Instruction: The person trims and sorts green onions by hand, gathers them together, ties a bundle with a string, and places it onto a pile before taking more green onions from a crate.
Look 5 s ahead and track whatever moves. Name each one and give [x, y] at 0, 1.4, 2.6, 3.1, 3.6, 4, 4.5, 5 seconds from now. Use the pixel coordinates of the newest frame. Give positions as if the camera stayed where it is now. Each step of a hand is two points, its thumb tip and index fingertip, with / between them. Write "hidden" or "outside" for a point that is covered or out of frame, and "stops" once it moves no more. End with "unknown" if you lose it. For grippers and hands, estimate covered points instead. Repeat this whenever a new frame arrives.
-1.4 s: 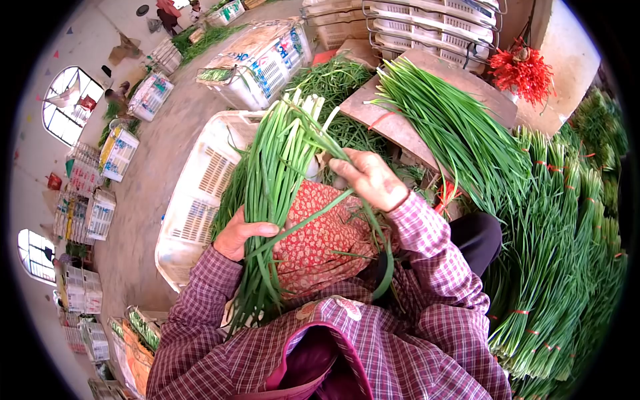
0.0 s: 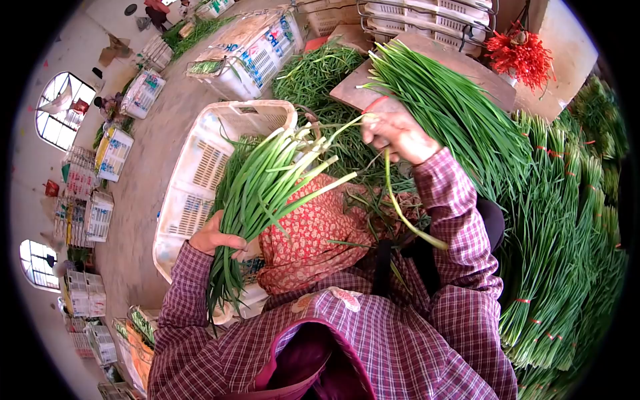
small bunch of green onions: [255, 190] [267, 190] [263, 189] [259, 196] [254, 204] [237, 203] [274, 168] [266, 180]
left hand: [243, 244]/[252, 216] [262, 241]/[265, 220] [278, 235]/[267, 197] [267, 240]/[259, 206] [266, 236]/[245, 194] [247, 233]/[238, 204] [276, 211]/[249, 174] [272, 240]/[282, 206]
right hand: [365, 122]/[364, 139] [319, 129]/[328, 127] [289, 161]/[294, 152] [392, 122]/[393, 115] [295, 153]/[295, 149] [394, 131]/[399, 122] [265, 174]/[274, 150] [269, 186]/[268, 166]

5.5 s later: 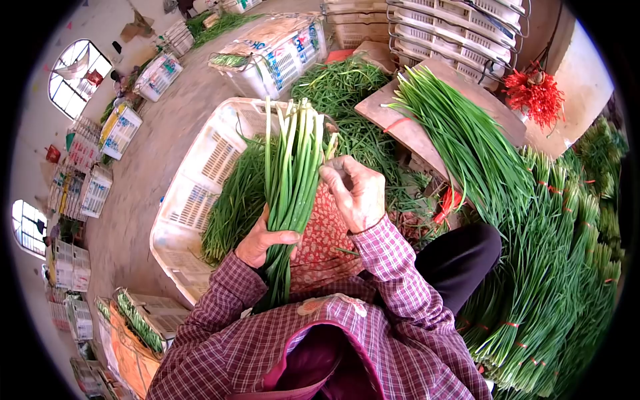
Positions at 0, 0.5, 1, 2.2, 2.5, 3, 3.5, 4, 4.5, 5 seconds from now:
small bunch of green onions: [292, 185] [281, 189] [298, 194] [317, 184] [351, 208] [336, 222] [332, 225] [330, 227] [400, 240] [382, 189]
left hand: [297, 236]/[301, 208] [286, 237]/[290, 218] [297, 246]/[297, 214] [314, 240]/[319, 217] [342, 265]/[349, 233] [362, 185]/[366, 161] [347, 175]/[351, 151] [256, 139]/[262, 147] [217, 134]/[218, 142] [352, 92]/[357, 89]
right hand: [323, 172]/[329, 173] [404, 150]/[410, 138] [352, 159]/[356, 152] [369, 157]/[367, 134] [380, 151]/[378, 122] [357, 157]/[353, 133] [353, 156]/[347, 142] [425, 140]/[411, 137] [551, 153]/[537, 140] [410, 62]/[413, 75]

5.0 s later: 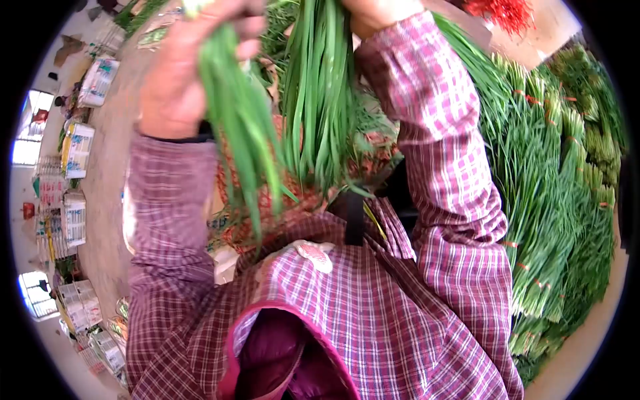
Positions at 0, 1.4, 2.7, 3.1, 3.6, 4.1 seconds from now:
small bunch of green onions: [295, 95] [293, 139] [175, 47] [141, 39] [138, 54] [83, 69]
left hand: outside [286, 77]/[291, 56] unknown
right hand: outside [224, 65]/[215, 67] outside [343, 68]/[354, 63] [280, 70]/[290, 70] [357, 73]/[357, 61]

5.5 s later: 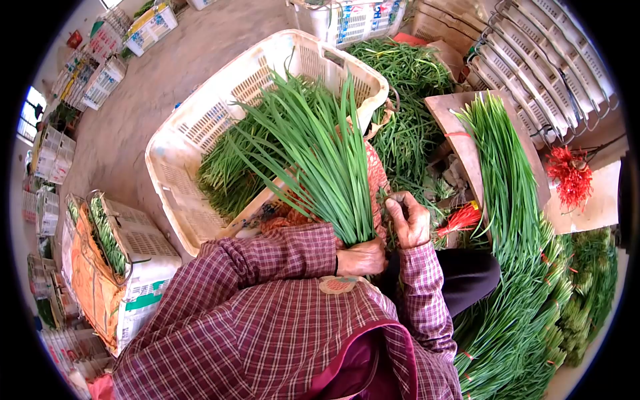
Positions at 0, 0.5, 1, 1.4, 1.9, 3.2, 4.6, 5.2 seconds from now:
small bunch of green onions: [330, 180] [543, 216] [596, 213] [539, 142] [525, 160] hidden hidden hidden
large bundle of green onions: [505, 175] [505, 175] [505, 175] [505, 175] [499, 160] [502, 154] [509, 169] [509, 179]
red string: [455, 134] [455, 134] [455, 134] [455, 134] [455, 134] [455, 134] [455, 134] [469, 133]
left hand: [368, 260]/[366, 253] [568, 245]/[571, 237] [589, 70]/[587, 73] [501, 151]/[518, 136] [515, 129]/[514, 123] [478, 113]/[483, 110] [483, 128]/[520, 129] [493, 138]/[517, 130]
right hand: [390, 202]/[391, 200] [496, 272]/[528, 183] [588, 226]/[608, 212] [531, 149]/[544, 135] [495, 146]/[524, 131] [496, 151]/[521, 131] [506, 144]/[523, 125] [479, 140]/[481, 138]

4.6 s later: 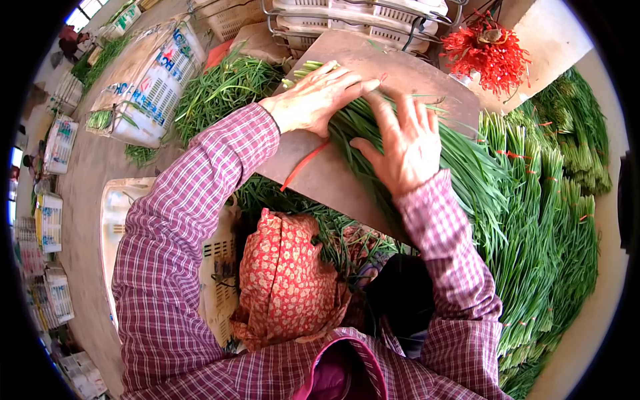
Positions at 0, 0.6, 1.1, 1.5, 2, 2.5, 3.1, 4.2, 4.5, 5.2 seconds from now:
large bundle of green onions: [400, 145] [408, 148] [418, 146] [409, 154] [402, 159] [401, 156] [416, 191] [412, 197] stops
red string: [303, 165] [307, 162] [363, 112] [360, 117] [345, 116] [336, 115] [383, 155] [376, 200] [377, 203] [377, 206]
left hand: [325, 124]/[376, 81] [348, 126]/[373, 84] [329, 131]/[363, 88] [373, 62]/[369, 62] [372, 94]/[361, 86] [364, 89]/[354, 84] [381, 149]/[375, 145] [371, 192]/[377, 182] [371, 219]/[379, 189] [371, 231]/[381, 198]
right hand: [364, 139]/[371, 88] [324, 162]/[326, 156] [375, 85]/[382, 85] [374, 99]/[380, 97] [374, 102]/[382, 102] [368, 107]/[376, 96] [386, 189]/[395, 184] [378, 199]/[390, 195] [380, 203]/[391, 200] [388, 222]/[414, 208]

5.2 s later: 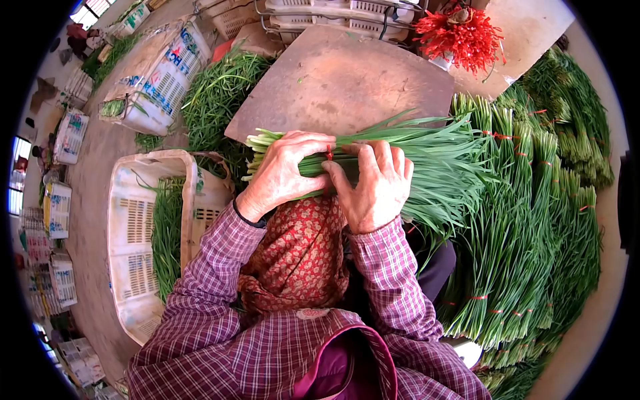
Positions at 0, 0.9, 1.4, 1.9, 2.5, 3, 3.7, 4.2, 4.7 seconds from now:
large bundle of green onions: [380, 165] [376, 121] [395, 118] [399, 123] [405, 123] [399, 111] [397, 16] [362, 54] [371, 62]
red string: [329, 155] [340, 107] [356, 113] [364, 99] [361, 104] [413, 109] [415, 82] [363, 121] [376, 120]
left hand: [325, 177]/[331, 147] [316, 135]/[328, 73] [362, 107]/[356, 83] [357, 108]/[354, 106] [359, 109]/[357, 99] [259, 142]/[303, 152] [368, 87]/[376, 35] [352, 149]/[347, 92] [351, 133]/[345, 86]
right hand: [333, 163]/[356, 152] [344, 75]/[352, 76] [365, 86]/[370, 89] [371, 82]/[376, 84] [368, 93]/[368, 94] [439, 81]/[425, 76] [479, 75]/[457, 64] [403, 96]/[393, 93] [398, 107]/[389, 103]

